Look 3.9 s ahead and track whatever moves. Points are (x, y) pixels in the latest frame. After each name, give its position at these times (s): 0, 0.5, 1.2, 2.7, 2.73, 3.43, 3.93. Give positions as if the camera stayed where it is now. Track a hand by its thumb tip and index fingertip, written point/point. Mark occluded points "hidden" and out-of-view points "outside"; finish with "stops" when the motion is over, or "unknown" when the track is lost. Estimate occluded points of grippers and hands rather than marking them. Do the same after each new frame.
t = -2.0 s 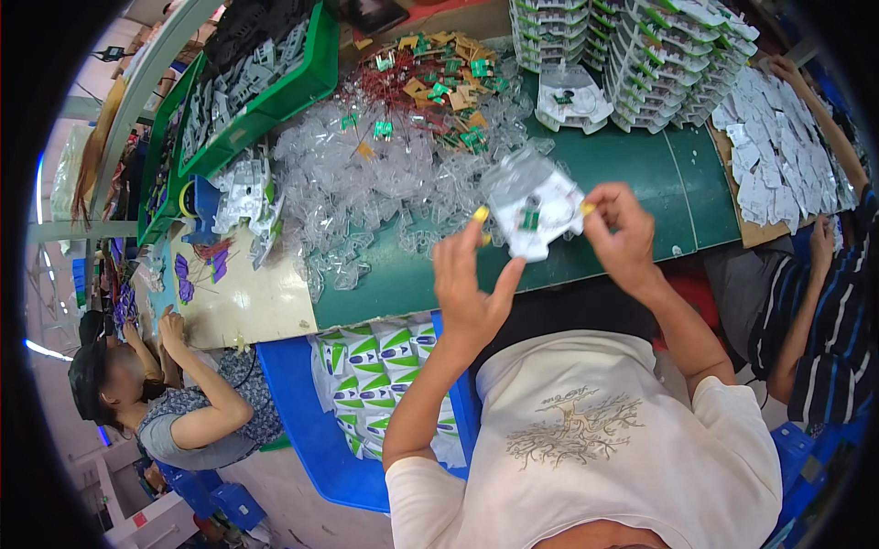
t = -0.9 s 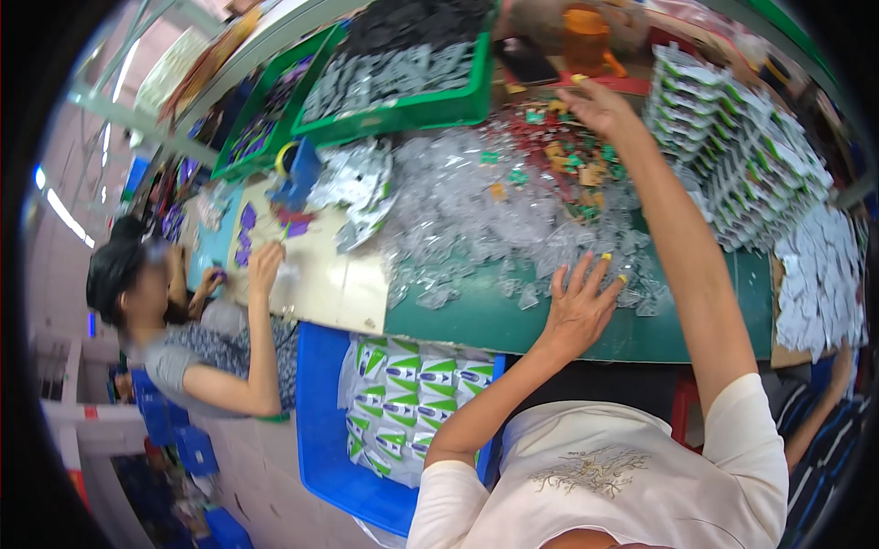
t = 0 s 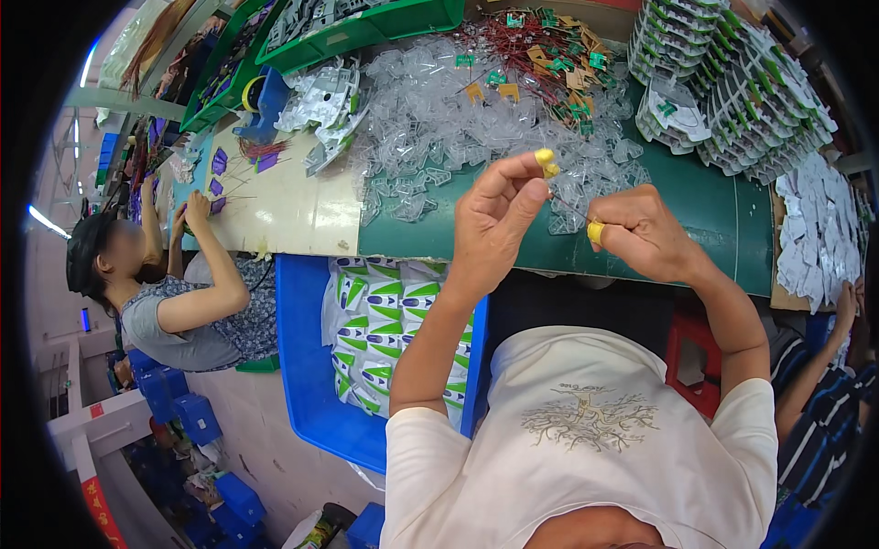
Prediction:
white plastic toy shell: hidden hidden hidden (490, 252) (488, 253) (505, 267) (507, 269)
left hand: (535, 184)/(536, 154) (548, 206)/(538, 187) (518, 205)/(526, 179) (499, 289)/(499, 274) (500, 290)/(499, 275) (440, 247)/(434, 234) (438, 241)/(435, 228)
right hand: (605, 233)/(605, 241) (564, 209)/(556, 205) (549, 211)/(542, 206) (513, 255)/(512, 249) (515, 257)/(512, 250) (542, 267)/(525, 256) (546, 266)/(526, 256)

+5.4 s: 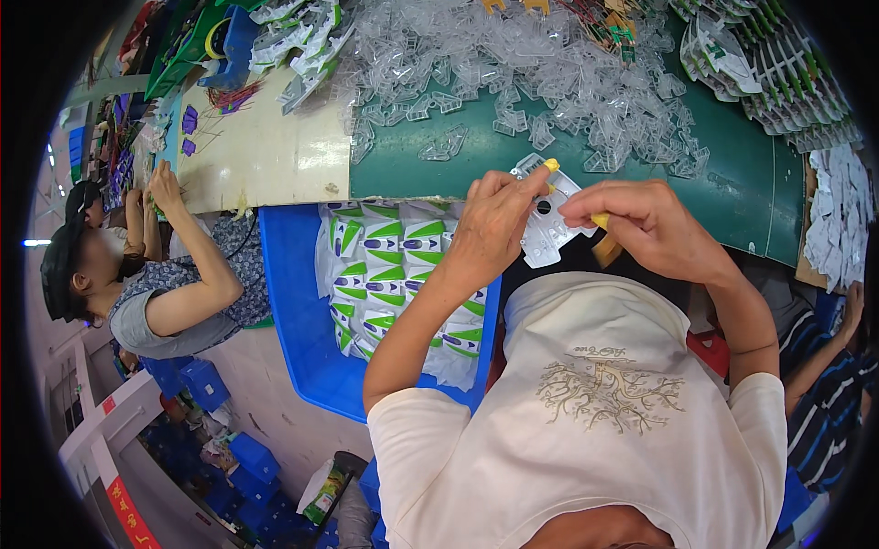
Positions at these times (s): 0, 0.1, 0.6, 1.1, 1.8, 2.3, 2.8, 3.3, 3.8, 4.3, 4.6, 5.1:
white plastic toy shell: (548, 210) (548, 210) (550, 212) (641, 142) (732, 48) stops
small circuit board with red wires: (607, 248) (564, 245) (543, 239) (624, 171) hidden hidden hidden hidden hidden hidden hidden hidden
small circuit board with red wires: hidden hidden hidden hidden hidden hidden (609, 5) outside hidden hidden hidden hidden
clear plastic piece: (532, 170) (530, 171) (527, 174) (694, 103) hidden hidden hidden hidden hidden hidden hidden hidden
left hand: (531, 208)/(547, 167) (530, 209)/(546, 167) (524, 204)/(536, 162) (599, 183)/(582, 127) (695, 38)/(680, 7) (622, 180)/(621, 145) (578, 202)/(575, 183) (582, 198)/(579, 180) (586, 134)/(590, 109) (598, 159)/(589, 136) (602, 174)/(594, 153) (447, 61)/(425, 34)
right hand: (597, 224)/(579, 210) (593, 234)/(575, 218) (598, 228)/(591, 210) (684, 179)/(691, 166) (741, 143)/(754, 121) (639, 15)/(636, 5) outside outside (681, 165)/(670, 163) (629, 163)/(622, 147) (622, 175)/(615, 164) (645, 137)/(644, 130)

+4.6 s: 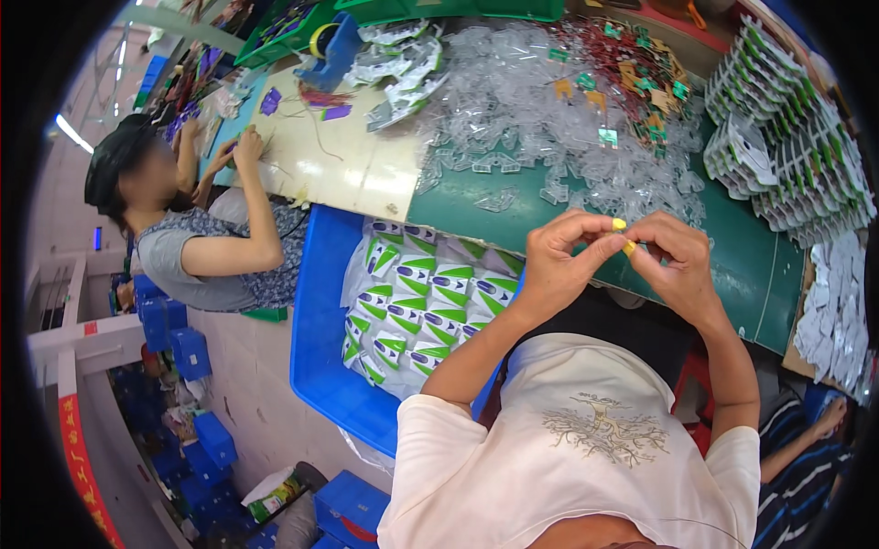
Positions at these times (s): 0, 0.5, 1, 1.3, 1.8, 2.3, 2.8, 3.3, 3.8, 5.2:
white plastic toy shell: (408, 100) (408, 100) (413, 71) (535, 222) (558, 263) (565, 270) (573, 270) (578, 274) stops
clear plastic piece: (496, 200) (496, 200) (496, 200) (496, 200) (496, 200) (500, 200) (509, 210) (573, 243) (573, 240) (581, 240)
left hand: (617, 245)/(614, 227) (517, 129)/(505, 102) (422, 74)/(419, 62) (524, 252)/(533, 241) (557, 305)/(558, 283) (492, 212)/(502, 196) (510, 239)/(510, 224) (556, 273)/(568, 258) (564, 273)/(568, 245) (567, 264)/(585, 237)
right hand: (633, 248)/(629, 238) (657, 221)/(658, 215) (650, 243)/(648, 238) (641, 253)/(639, 246) (575, 275)/(577, 267) (592, 276)/(584, 265) (602, 279)/(586, 261) (596, 271)/(592, 264) (600, 285)/(600, 261) (621, 290)/(622, 272)

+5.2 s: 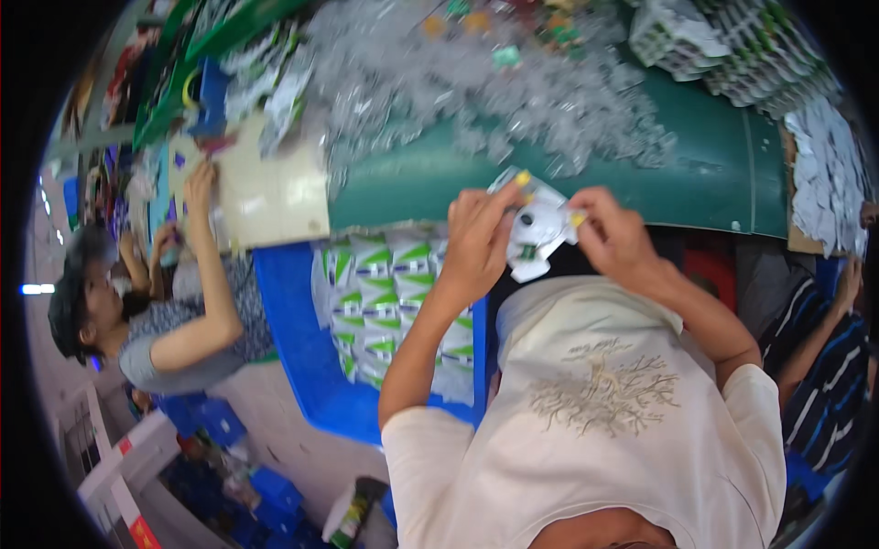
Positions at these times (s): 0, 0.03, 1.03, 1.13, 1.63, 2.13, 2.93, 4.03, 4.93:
white plastic toy shell: (532, 222) (528, 223) (683, 14) stops
white plastic toy shell: (284, 103) (284, 103) (284, 103) (284, 103) (284, 103) (284, 103) (284, 103) (284, 103) (454, 210)
left hand: (509, 219)/(517, 183) (507, 220)/(514, 190) (643, 7)/outside (640, 8)/outside (630, 91)/(612, 47) (511, 212)/(502, 195) (488, 146)/(483, 115) (514, 159)/(521, 132) (483, 245)/(482, 225)
right hand: (580, 225)/(574, 205) (578, 224)/(572, 207) (723, 111)/(733, 88) (720, 112)/(731, 89) (676, 85)/(677, 62) (480, 8)/(481, 4) (586, 143)/(578, 135) (539, 162)/(531, 153) (570, 179)/(567, 174)

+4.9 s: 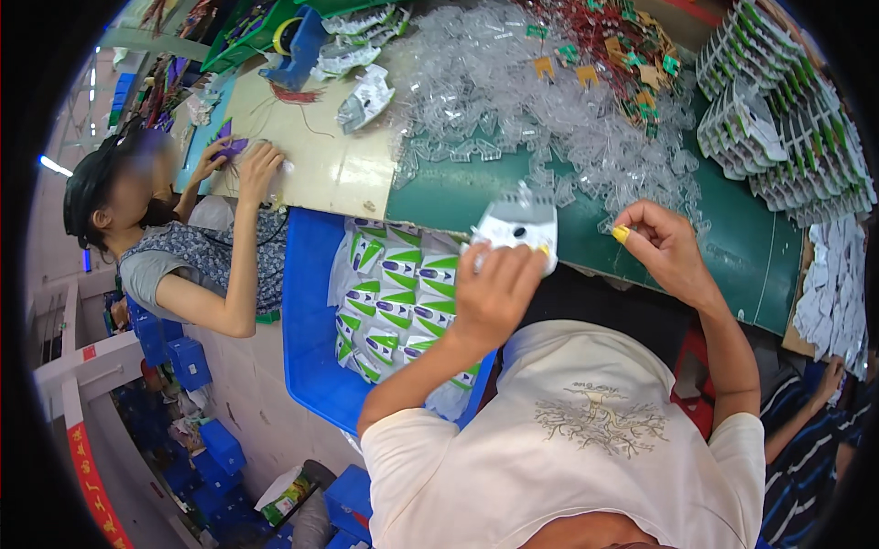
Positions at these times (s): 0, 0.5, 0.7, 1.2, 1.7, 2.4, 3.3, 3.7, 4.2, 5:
white plastic toy shell: (518, 232) (539, 250) (543, 252) (539, 256) (540, 256) (547, 257) (551, 258) (551, 258) (601, 205) (757, 111)
small circuit board with red wires: hidden hidden hidden hidden hidden hidden (537, 271) (537, 276) (593, 227) (757, 101)
clear plastic piece: hidden hidden hidden hidden (519, 220) (540, 225) (539, 220) (537, 221) (593, 170) hidden
left hand: (530, 271)/(537, 253) (539, 288)/(540, 262) (544, 289)/(542, 263) (485, 153)/(466, 141) (504, 246)/(508, 224) (535, 258)/(537, 245) (528, 255)/(549, 213) (526, 250)/(545, 214) (572, 256)/(547, 197) (734, 90)/(714, 54)
right hand: (622, 236)/(620, 232) (558, 259)/(558, 250) (565, 261)/(562, 254) (568, 260)/(555, 246) (567, 260)/(559, 251) (568, 250)/(569, 238) (571, 293)/(561, 281) (599, 273)/(600, 257) (648, 240)/(657, 232) (720, 264)/(734, 249)

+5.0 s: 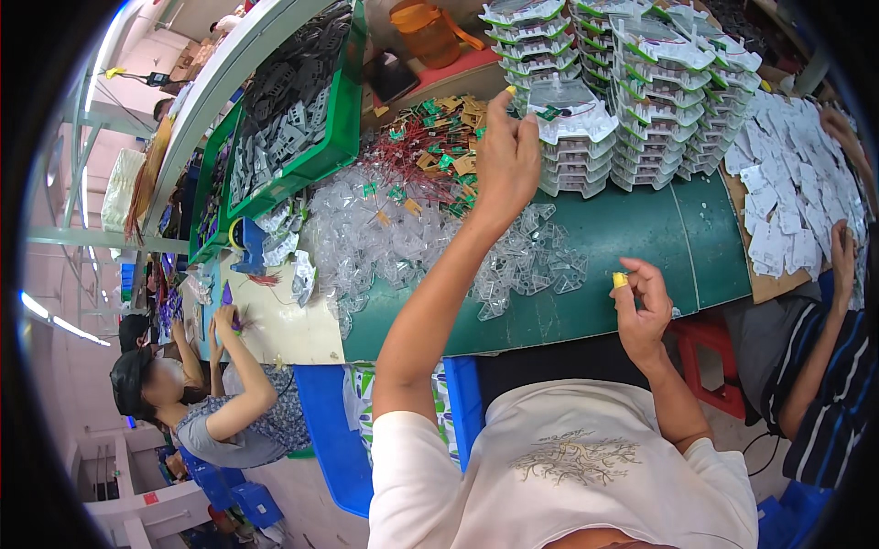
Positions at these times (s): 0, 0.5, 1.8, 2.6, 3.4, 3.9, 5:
white plastic toy shell: (302, 277) (302, 277) (302, 277) (302, 277) (302, 277) (304, 277) (423, 350)
left hand: (530, 120)/(503, 97) (522, 257)/(492, 219) (452, 333)/(444, 317) (427, 307)/(415, 293) (442, 327)/(451, 298) (316, 294)/(307, 277) (364, 315)/(361, 305)
right hand: (618, 283)/(623, 261) (562, 256)/(557, 238) (411, 159)/(415, 164) (447, 304)/(442, 296) (454, 322)/(446, 316) (458, 320)/(457, 316) (448, 338)/(436, 336)

